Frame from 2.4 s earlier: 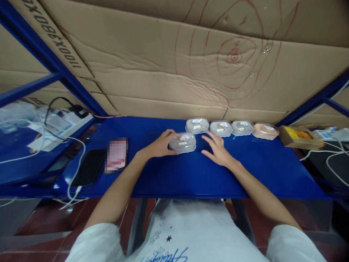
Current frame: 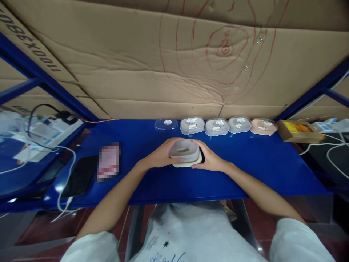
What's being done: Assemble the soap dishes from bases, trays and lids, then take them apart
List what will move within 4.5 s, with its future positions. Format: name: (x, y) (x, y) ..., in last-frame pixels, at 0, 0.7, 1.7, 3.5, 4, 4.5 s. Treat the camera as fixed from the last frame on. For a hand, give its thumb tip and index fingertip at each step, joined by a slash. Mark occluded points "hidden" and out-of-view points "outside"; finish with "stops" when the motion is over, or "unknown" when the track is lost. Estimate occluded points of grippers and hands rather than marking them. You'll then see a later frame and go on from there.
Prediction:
clear soap dish lid: (192, 123) (192, 123) (188, 125) (186, 126) stops
gray slotted soap tray: (184, 151) (168, 139) (164, 138) stops
gray slotted soap tray: (192, 127) (192, 127) (192, 127) (192, 143) (189, 133) (188, 139)
cream soap dish base: (187, 161) (186, 160) (165, 160) (167, 158) (165, 159) (160, 159)
left hand: (183, 160)/(184, 140) (173, 150)/(176, 139) (172, 150)/(173, 149) (177, 149)/(178, 149) (179, 152)/(181, 150) (192, 173)/(192, 170)
right hand: (192, 169)/(192, 140) (196, 167)/(190, 149) (194, 132)/(191, 117) (191, 154)/(184, 133) (192, 142)/(186, 123) (191, 149)/(182, 131)

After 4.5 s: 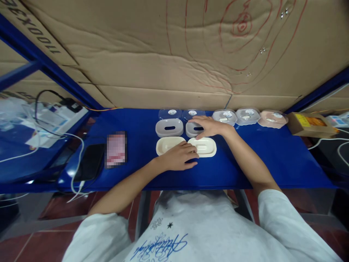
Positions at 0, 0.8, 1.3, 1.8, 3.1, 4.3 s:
clear soap dish lid: (225, 116) (222, 117) (221, 118) (219, 115) hidden (217, 113)
gray slotted soap tray: (170, 128) (170, 128) (170, 128) (170, 128) (162, 128) (165, 123)
gray slotted soap tray: (225, 119) (225, 119) (225, 119) (225, 119) (225, 119) (215, 130)
cream soap dish base: (202, 147) (199, 147) (199, 147) (199, 148) (198, 150) (193, 148)
left hand: (197, 163)/(198, 160) (191, 147)/(191, 148) (190, 146)/(189, 148) (190, 146)/(189, 148) (186, 140)/(187, 133) (183, 144)/(192, 138)
right hand: (196, 139)/(187, 122) (220, 127)/(218, 109) (218, 123)/(217, 114) (216, 119)/(215, 110) unknown

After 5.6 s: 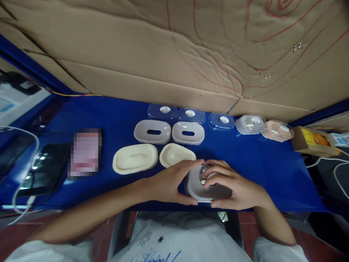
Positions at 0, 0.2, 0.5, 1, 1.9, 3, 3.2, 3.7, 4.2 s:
gray slotted soap tray: (206, 183) (206, 183) (204, 182) (222, 149) (220, 136) stops
cream soap dish base: (136, 159) (136, 159) (136, 159) (136, 159) (136, 159) (136, 159) (142, 154) stops
cream soap dish base: (204, 185) (204, 186) (199, 189) (207, 192) (208, 185) (214, 159) stops
left hand: (195, 204)/(203, 159) (196, 210)/(203, 161) (195, 206)/(197, 155) (193, 183)/(203, 176) (188, 176)/(201, 172) (139, 148)/(147, 123) (141, 153)/(146, 127) (151, 151)/(155, 131) (146, 152)/(148, 148)
right hand: (212, 207)/(205, 189) (214, 207)/(208, 188) (211, 209)/(204, 180) (223, 166)/(223, 154) (213, 174)/(207, 159) (218, 161)/(215, 157) (217, 161)/(214, 154) (204, 169)/(203, 147) (203, 169)/(201, 148)

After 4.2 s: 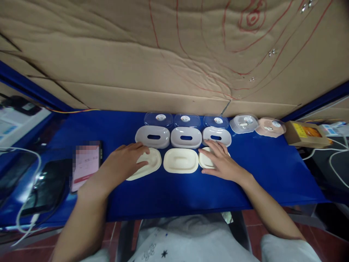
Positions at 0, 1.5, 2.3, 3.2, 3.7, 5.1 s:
clear soap dish lid: (244, 122) (243, 135) (245, 128) (242, 124) (239, 124) (235, 123)
gray slotted soap tray: (244, 125) (240, 138) (192, 178) (188, 175) (189, 175) (244, 145)
left hand: (145, 159)/(148, 155) (167, 162)/(169, 161) (188, 208)/(188, 159) (188, 204)/(187, 156) (189, 203)/(188, 155) (189, 209)/(192, 162)
right hand: (202, 171)/(199, 151) (237, 144)/(246, 125) (233, 139)/(250, 117) (240, 140)/(239, 134) (238, 135)/(241, 124) (245, 152)/(244, 144)

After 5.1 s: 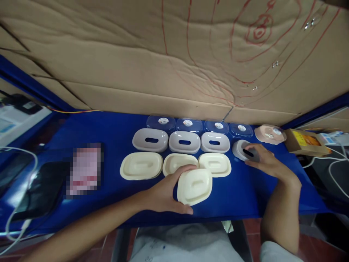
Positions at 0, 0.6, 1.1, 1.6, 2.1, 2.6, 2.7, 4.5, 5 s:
clear soap dish lid: (271, 132) (271, 132) (271, 132) (271, 132) (271, 132) (271, 132) (271, 132) hidden (219, 194)
gray slotted soap tray: (245, 151) (241, 145) stops
pink slotted soap tray: (270, 136) (270, 136) (270, 136) (270, 136) (270, 136) (270, 136) (270, 136) hidden (202, 196)
cream soap dish base: (195, 186) (195, 189) (193, 191) (194, 187) (199, 184) (252, 172) (252, 178) (243, 169) (243, 169)
left hand: (192, 218)/(195, 167) (191, 220)/(197, 169) (191, 223)/(198, 171) (191, 218)/(193, 164) (193, 212)/(195, 163) (194, 193)/(200, 172) (194, 191)/(200, 175) (188, 197)/(198, 161) (183, 168)/(209, 174)
right hand: (246, 159)/(246, 150) (237, 154)/(235, 146) (245, 139)/(241, 134) (228, 166)/(225, 142) (205, 205)/(198, 169) (252, 183)/(255, 165) (253, 188)/(255, 170) unknown

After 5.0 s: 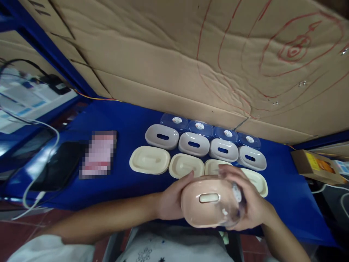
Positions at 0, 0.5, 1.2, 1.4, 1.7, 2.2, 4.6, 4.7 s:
clear soap dish lid: (230, 203) (274, 155) (272, 148) stops
pink slotted soap tray: (208, 202) (205, 193) (204, 193) (204, 192) (204, 192) (204, 193) (274, 161) (275, 160)
cream soap dish base: (208, 199) (204, 192) stops
left hand: (195, 170)/(218, 181) (196, 168)/(216, 177) (196, 169)/(215, 174) (196, 169)/(214, 175) (194, 165)/(215, 177) (195, 165)/(213, 181) (197, 167)/(217, 181) (197, 167)/(217, 180)
right hand: (222, 231)/(224, 177) (268, 157)/(277, 149) (273, 154)/(272, 147) (273, 150)/(274, 143) (228, 187)/(230, 160) (205, 219)/(207, 189) (270, 154)/(273, 150) (266, 158)/(273, 148)

